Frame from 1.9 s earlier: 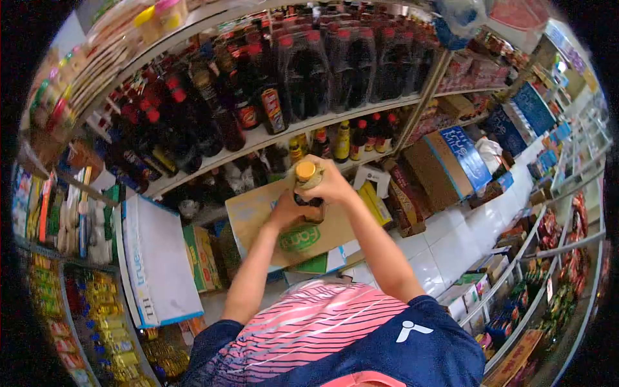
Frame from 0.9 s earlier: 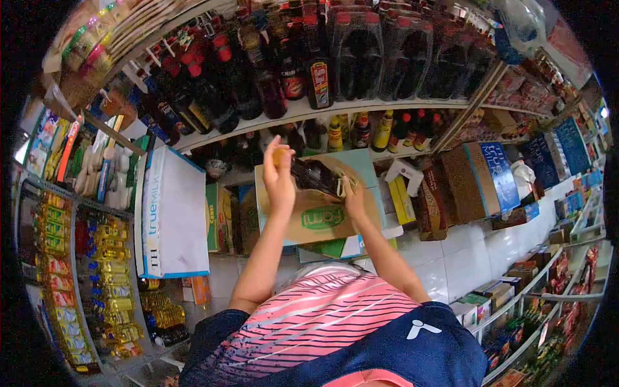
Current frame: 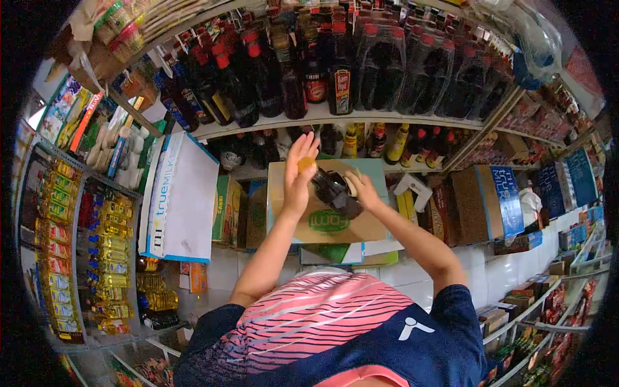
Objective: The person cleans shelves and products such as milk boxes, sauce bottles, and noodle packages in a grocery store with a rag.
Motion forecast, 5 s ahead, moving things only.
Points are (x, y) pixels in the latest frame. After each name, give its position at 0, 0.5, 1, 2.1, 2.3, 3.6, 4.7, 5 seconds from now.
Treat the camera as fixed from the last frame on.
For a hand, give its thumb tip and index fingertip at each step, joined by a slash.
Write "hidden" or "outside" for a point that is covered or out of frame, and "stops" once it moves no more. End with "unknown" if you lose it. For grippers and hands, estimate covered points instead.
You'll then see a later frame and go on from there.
olive-yellow rag: (352, 184) (361, 212) (328, 198) (322, 223) (325, 222) (350, 198) (357, 196) (329, 218)
yellow-capped sauce bottle with orange label: (329, 187) (347, 193) (321, 201) (294, 204) (296, 202) (306, 82) (312, 82) (312, 82)
left hand: (313, 165)/(306, 136) (358, 171)/(347, 159) (322, 171)/(316, 164) (252, 223)/(243, 203) (278, 205)/(272, 186) (315, 39)/(304, 36) (338, 175)/(341, 158) (331, 223)/(333, 205)
right hand: (344, 180)/(346, 181) (366, 201)/(360, 200) (326, 177)/(321, 178) (326, 193)/(305, 199) (336, 188)/(310, 192) (348, 213)/(353, 192) (354, 204)/(363, 192) (331, 223)/(336, 205)

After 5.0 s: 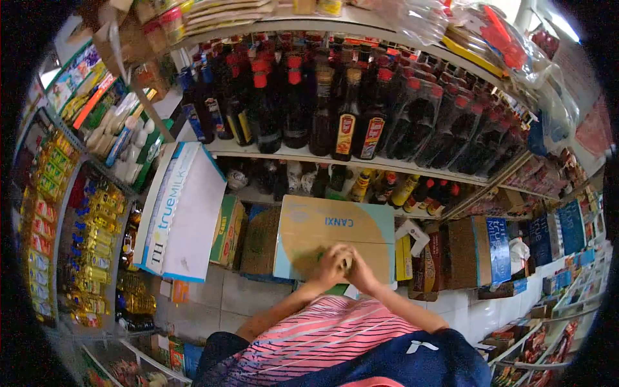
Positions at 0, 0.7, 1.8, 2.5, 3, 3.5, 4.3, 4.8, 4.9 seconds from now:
olive-yellow rag: (342, 261) (292, 249) (302, 248) (342, 220) (406, 240) (405, 239) (390, 236) (354, 251) (356, 257)
gold-capped Chin-su sauce bottle: (322, 118) (321, 116) (316, 145) (371, 241) (370, 253) stops
left hand: (343, 266)/(349, 250) (307, 256)/(304, 252) (307, 254)/(305, 242) (345, 199)/(345, 191) (408, 255)/(418, 245) (400, 251)/(410, 242) (397, 244)/(401, 242) (364, 237)/(367, 223) (370, 237)/(381, 233)
right hand: (344, 266)/(350, 249) (305, 79)/(316, 56) (301, 122)/(310, 111) (365, 238)/(370, 216) (366, 252)/(377, 239) (368, 251)/(384, 235) (364, 260)/(370, 233) (384, 263)/(405, 244) (374, 252)/(392, 234)

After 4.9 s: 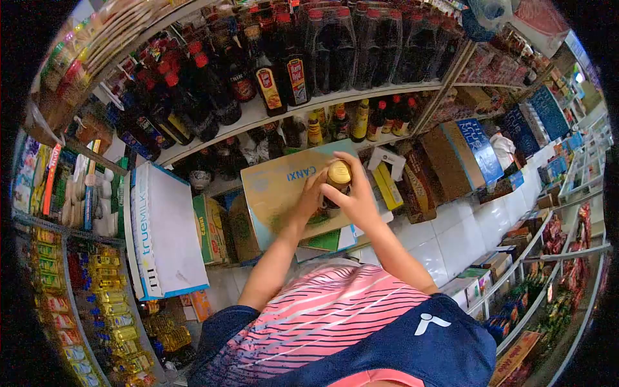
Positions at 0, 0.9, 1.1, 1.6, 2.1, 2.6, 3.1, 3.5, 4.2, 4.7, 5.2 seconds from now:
olive-yellow rag: (320, 198) (312, 198) (317, 197) (338, 185) (318, 178) (310, 187) (304, 195) (280, 224) (272, 217) (273, 200) (272, 200)
gold-capped Chin-su sauce bottle: (335, 191) (340, 193) (349, 195) (387, 205) (376, 188) (362, 200) (351, 205) (321, 176) (280, 178) (228, 89) (237, 88)
left hand: (324, 173)/(336, 166) (324, 194)/(327, 187) (335, 181)/(340, 171) (338, 166)/(360, 177) (309, 155)/(340, 171) (357, 155)/(368, 182) (302, 169)/(331, 180) (257, 169)/(292, 164) (277, 192)/(282, 184) (264, 183)/(252, 172) (262, 182)/(250, 175)
right hand: (327, 184)/(339, 159) (330, 180)/(340, 166) (342, 177)/(352, 170) (480, 253)/(465, 214) (481, 165)/(468, 148) (365, 218)/(373, 178) (414, 266)/(400, 218) (387, 128)/(373, 120) (262, 157)/(259, 128) (199, 55)/(210, 44) (212, 56)/(224, 48)

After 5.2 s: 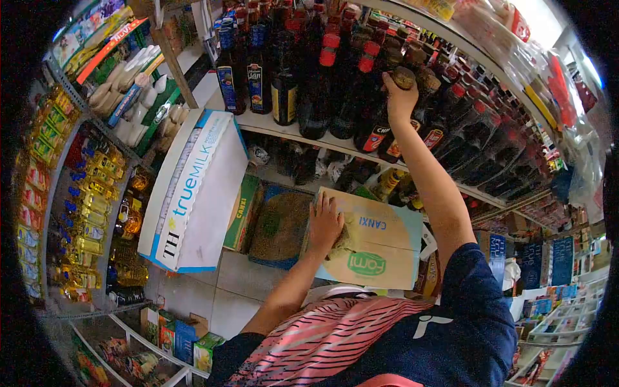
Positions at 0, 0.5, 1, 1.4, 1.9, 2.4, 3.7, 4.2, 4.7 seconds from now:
olive-yellow rag: (340, 235) (342, 237) (342, 237) (344, 234) (334, 245) (382, 272) (389, 277) (414, 283) (423, 223)
red-capped dark sauce bottle: (317, 97) (317, 97) (317, 97) (317, 97) (317, 97) (316, 92) (391, 226) (398, 234) (390, 233)
left hand: (340, 213)/(333, 199) (341, 213)/(332, 199) (340, 214)/(333, 200) (341, 212)/(334, 199) (322, 205)/(322, 197) (335, 56)/(309, 44) (422, 235)/(426, 225) (427, 242)/(425, 233) (405, 254)/(408, 219)
right hand: (385, 73)/(397, 74) (381, 68)/(395, 70) (380, 66)/(402, 70) (379, 83)/(416, 73) (336, 254)/(340, 237) (383, 278)/(396, 266) (386, 284)/(395, 272) (410, 292)/(423, 281) (422, 239)/(424, 219)

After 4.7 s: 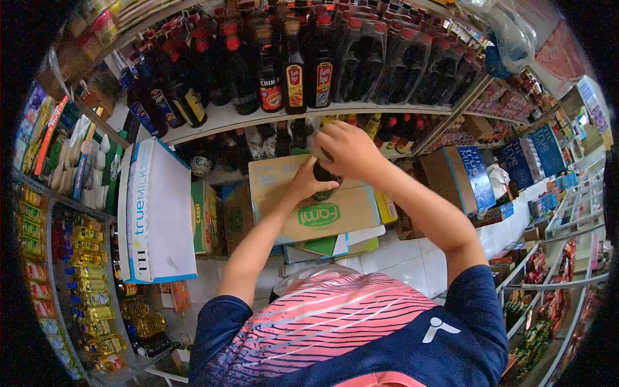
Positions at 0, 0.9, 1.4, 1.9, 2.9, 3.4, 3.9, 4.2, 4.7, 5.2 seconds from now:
olive-yellow rag: (321, 145) (331, 167) (319, 157) (326, 157) (335, 163) (330, 181) (317, 179) (332, 182) (332, 192) (332, 189)
red-capped dark sauce bottle: (325, 177) (326, 173) (319, 170) (322, 169) (322, 174) (306, 187) (297, 191) (301, 190) (302, 199) (318, 200)
left hand: (336, 187)/(326, 154) (328, 181)/(322, 156) (329, 175)/(315, 161) (335, 183)/(320, 155) (328, 148)/(324, 149) (283, 171)/(285, 186) (288, 178)/(271, 177) (287, 173)/(276, 171) (276, 180)/(263, 182) (314, 172)/(305, 173)
right hand: (329, 161)/(320, 141) (340, 156)/(330, 140) (320, 152)/(330, 134) (318, 156)/(330, 140) (334, 157)/(335, 152) (328, 184)/(325, 176) (316, 181)/(313, 172) (329, 178)/(326, 173) (330, 186)/(325, 180) (338, 187)/(334, 184)

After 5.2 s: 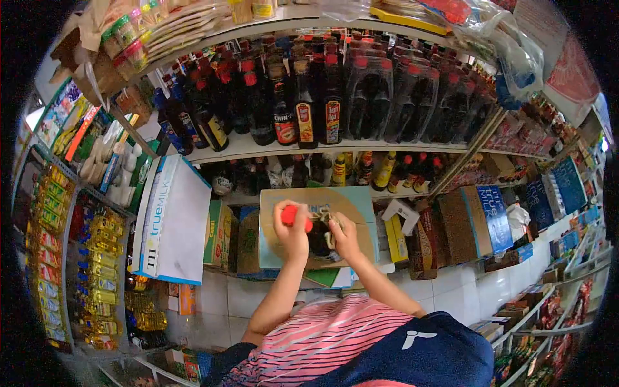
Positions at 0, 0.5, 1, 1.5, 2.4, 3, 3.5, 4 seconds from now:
olive-yellow rag: (326, 223) (308, 226) (324, 223) (335, 231) (319, 218) (295, 248) (319, 258) (303, 233)
red-capped dark sauce bottle: (311, 231) (301, 237) (310, 232) (299, 224) (302, 233) (291, 243) (285, 243) (240, 214)
left hand: (301, 206)/(294, 205) (281, 209)/(278, 208) (312, 222)/(304, 210) (272, 189)/(264, 191) (312, 229)/(308, 219) (273, 227)/(267, 223) (268, 213)/(259, 213) (209, 195)/(202, 193)
right hand: (331, 221)/(329, 219) (304, 225)/(305, 218) (322, 218)/(322, 213) (335, 222)/(333, 222) (312, 210)/(304, 209) (278, 224)/(275, 225) (313, 240)/(308, 235) (303, 213)/(296, 214)

